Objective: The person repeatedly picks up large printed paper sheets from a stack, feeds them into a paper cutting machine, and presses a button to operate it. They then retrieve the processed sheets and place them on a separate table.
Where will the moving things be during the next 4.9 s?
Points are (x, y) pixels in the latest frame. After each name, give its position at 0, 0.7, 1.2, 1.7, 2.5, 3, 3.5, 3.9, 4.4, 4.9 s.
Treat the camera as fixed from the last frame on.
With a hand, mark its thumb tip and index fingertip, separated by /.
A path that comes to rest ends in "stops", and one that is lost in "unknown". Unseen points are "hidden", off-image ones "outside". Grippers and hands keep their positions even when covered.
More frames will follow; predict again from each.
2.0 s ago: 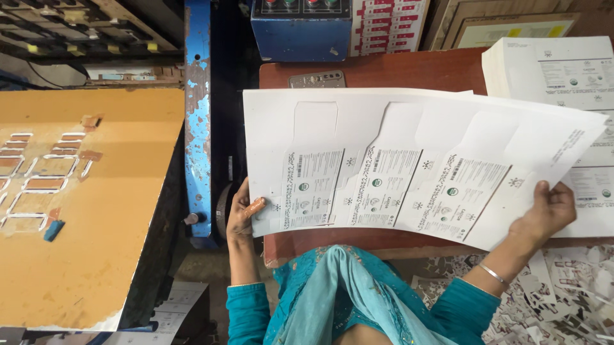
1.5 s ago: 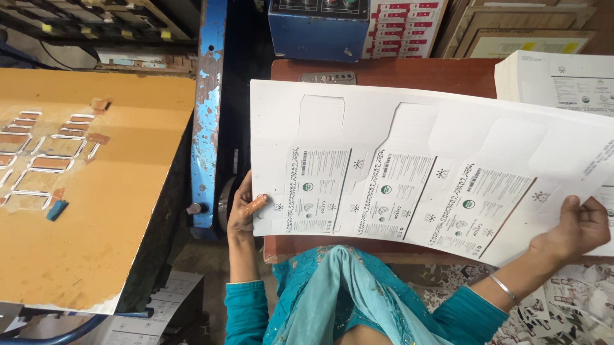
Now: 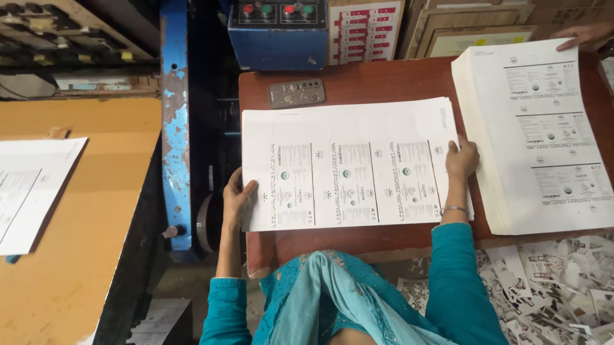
large white printed sheet: (350, 165) (344, 164) (349, 163) (344, 152) (344, 152) (344, 152) (344, 152) hidden hidden hidden
large white printed sheet: (27, 190) (27, 190) (27, 190) hidden hidden outside (293, 132) (342, 166) (336, 163) (349, 163)
left hand: (255, 182)/(245, 169) (263, 230)/(240, 188) (257, 230)/(240, 197) (255, 229)/(245, 197) (212, 226)/(209, 213) (198, 231)/(206, 220) (153, 213)/(190, 190) (252, 185)/(232, 169) (250, 232)/(233, 198) (250, 221)/(250, 189)
right hand: (450, 137)/(460, 130) (425, 101)/(432, 81) (422, 101)/(430, 95) (368, 118)/(378, 100) (227, 34)/(229, 27) (14, 173)/outside unknown

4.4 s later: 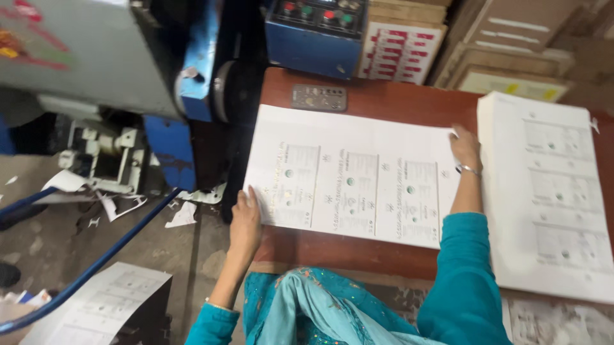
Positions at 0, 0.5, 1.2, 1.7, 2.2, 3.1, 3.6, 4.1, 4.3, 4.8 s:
large white printed sheet: (353, 175) (365, 178) (365, 178) (365, 178) (365, 178) (365, 178) (365, 178) (365, 178) (365, 178) hidden
large white printed sheet: hidden hidden outside outside hidden hidden outside (300, 159) (354, 174) (352, 176)
left hand: (253, 225)/(244, 187) (255, 214)/(262, 182) (370, 282)/(386, 245) unknown
right hand: (447, 128)/(454, 113) (395, 131)/(413, 116) (310, 150)/(318, 127) (311, 150)/(320, 127) (311, 150)/(319, 126) (275, 71)/(280, 67) (58, 113)/(44, 112) (468, 161)/(459, 149) (487, 214)/(477, 209) (441, 132)/(450, 117)

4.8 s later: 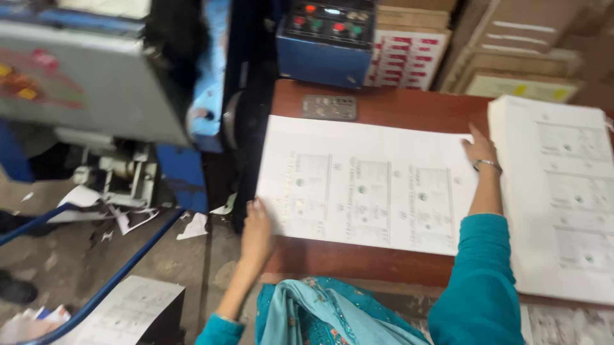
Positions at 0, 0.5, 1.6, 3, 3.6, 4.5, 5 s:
large white printed sheet: (374, 187) (361, 193) (361, 193) hidden hidden hidden hidden
large white printed sheet: hidden hidden (280, 147) (371, 168) (371, 168) hidden hidden
large white printed sheet: hidden hidden outside hidden outside (350, 191) (358, 180)
left hand: (263, 227)/(255, 193) (293, 240)/(269, 189) (168, 213)/(203, 195) (282, 238)/(264, 199) (223, 195)/(233, 192) (285, 183)/(273, 171) (259, 230)/(250, 204)
right hand: (458, 135)/(466, 120) (399, 122)/(398, 101) (393, 103)/(384, 100) (394, 123)/(387, 112) (109, 91)/(93, 73) (513, 227)/(506, 219) (459, 139)/(458, 125)

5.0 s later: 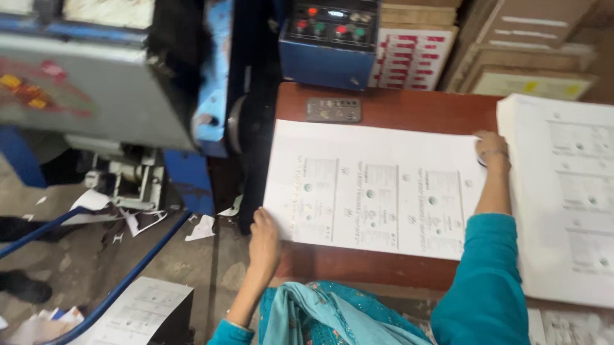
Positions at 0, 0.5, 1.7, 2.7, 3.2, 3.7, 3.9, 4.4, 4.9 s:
large white printed sheet: (376, 190) (274, 208) (274, 208) hidden hidden hidden hidden hidden hidden
large white printed sheet: hidden hidden (328, 166) (385, 187) (338, 168) (338, 168) (338, 168) (338, 168) hidden
large white printed sheet: hidden hidden (3, 153) hidden hidden (2, 97) (61, 140) (391, 181) (373, 184)
left hand: (269, 234)/(258, 208) (289, 228)/(274, 201) (207, 196)/(233, 188) (280, 234)/(280, 197) (274, 192)/(258, 161) (218, 179)/(231, 178) (190, 185)/(218, 178) (280, 190)/(289, 186) (280, 241)/(260, 201)
right hand: (474, 138)/(472, 123) (414, 128)/(410, 111) (462, 151)/(461, 130) (476, 135)/(482, 128) (342, 98)/(343, 103) (94, 117)/(72, 115) (167, 144)/(140, 148) (520, 212)/(514, 209) (477, 146)/(487, 130)

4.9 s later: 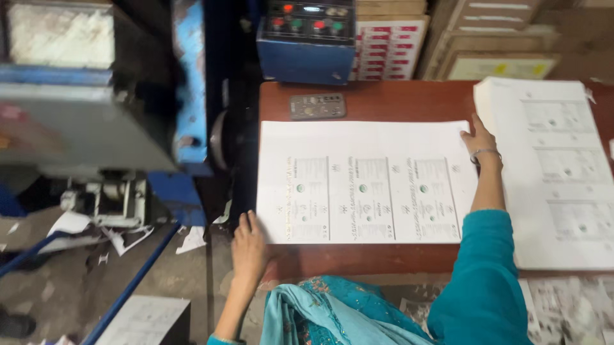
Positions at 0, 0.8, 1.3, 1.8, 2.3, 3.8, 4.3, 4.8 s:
large white printed sheet: hidden hidden outside (298, 157) (381, 186) (320, 151) (320, 151) hidden
large white printed sheet: hidden hidden hidden outside outside outside (284, 155) (382, 183)
left hand: (273, 252)/(248, 212) (267, 228)/(251, 200) (239, 224)/(239, 214) (175, 218)/(211, 200) (286, 243)/(251, 200) (219, 215)/(226, 210) (172, 218)/(198, 200) (285, 236)/(254, 195)
right hand: (461, 132)/(469, 115) (322, 73)/(318, 75) (57, 137)/(42, 135) (437, 132)/(435, 129) (506, 172)/(514, 152) (55, 129)/(38, 127) (408, 133)/(402, 126) (505, 174)/(513, 154)

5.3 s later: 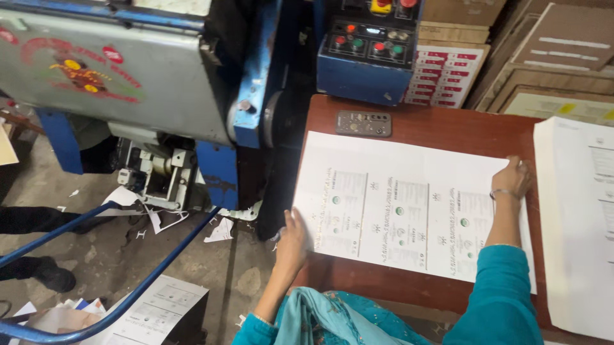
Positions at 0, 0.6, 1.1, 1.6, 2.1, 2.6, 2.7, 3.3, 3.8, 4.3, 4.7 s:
large white printed sheet: (413, 209) (365, 187) (365, 187) (365, 187) hidden hidden hidden hidden hidden hidden hidden
large white printed sheet: hidden hidden (53, 118) (383, 203) (404, 207) (404, 207) (403, 192) (403, 192) (403, 192) hidden hidden
large white printed sheet: hidden hidden hidden (56, 140) hidden hidden hidden hidden (155, 161) (409, 208) (403, 202)
left hand: (298, 244)/(291, 208) (268, 227)/(253, 203) (246, 226)/(251, 219) (260, 210)/(279, 210) (296, 255)/(273, 204) (292, 242)/(287, 215) (296, 241)/(290, 212) (257, 236)/(252, 222) (204, 220)/(230, 207) (316, 208)/(306, 198) (310, 260)/(295, 208)
right hand: (507, 164)/(512, 152) (336, 48)/(330, 33) (141, 145)/(125, 145) (523, 210)/(514, 212) (531, 196)/(549, 176) (499, 159)/(509, 147) (479, 156)/(498, 138) (190, 78)/(182, 38) (261, 144)/(243, 139) (554, 250)/(545, 240) (505, 167)/(519, 148)

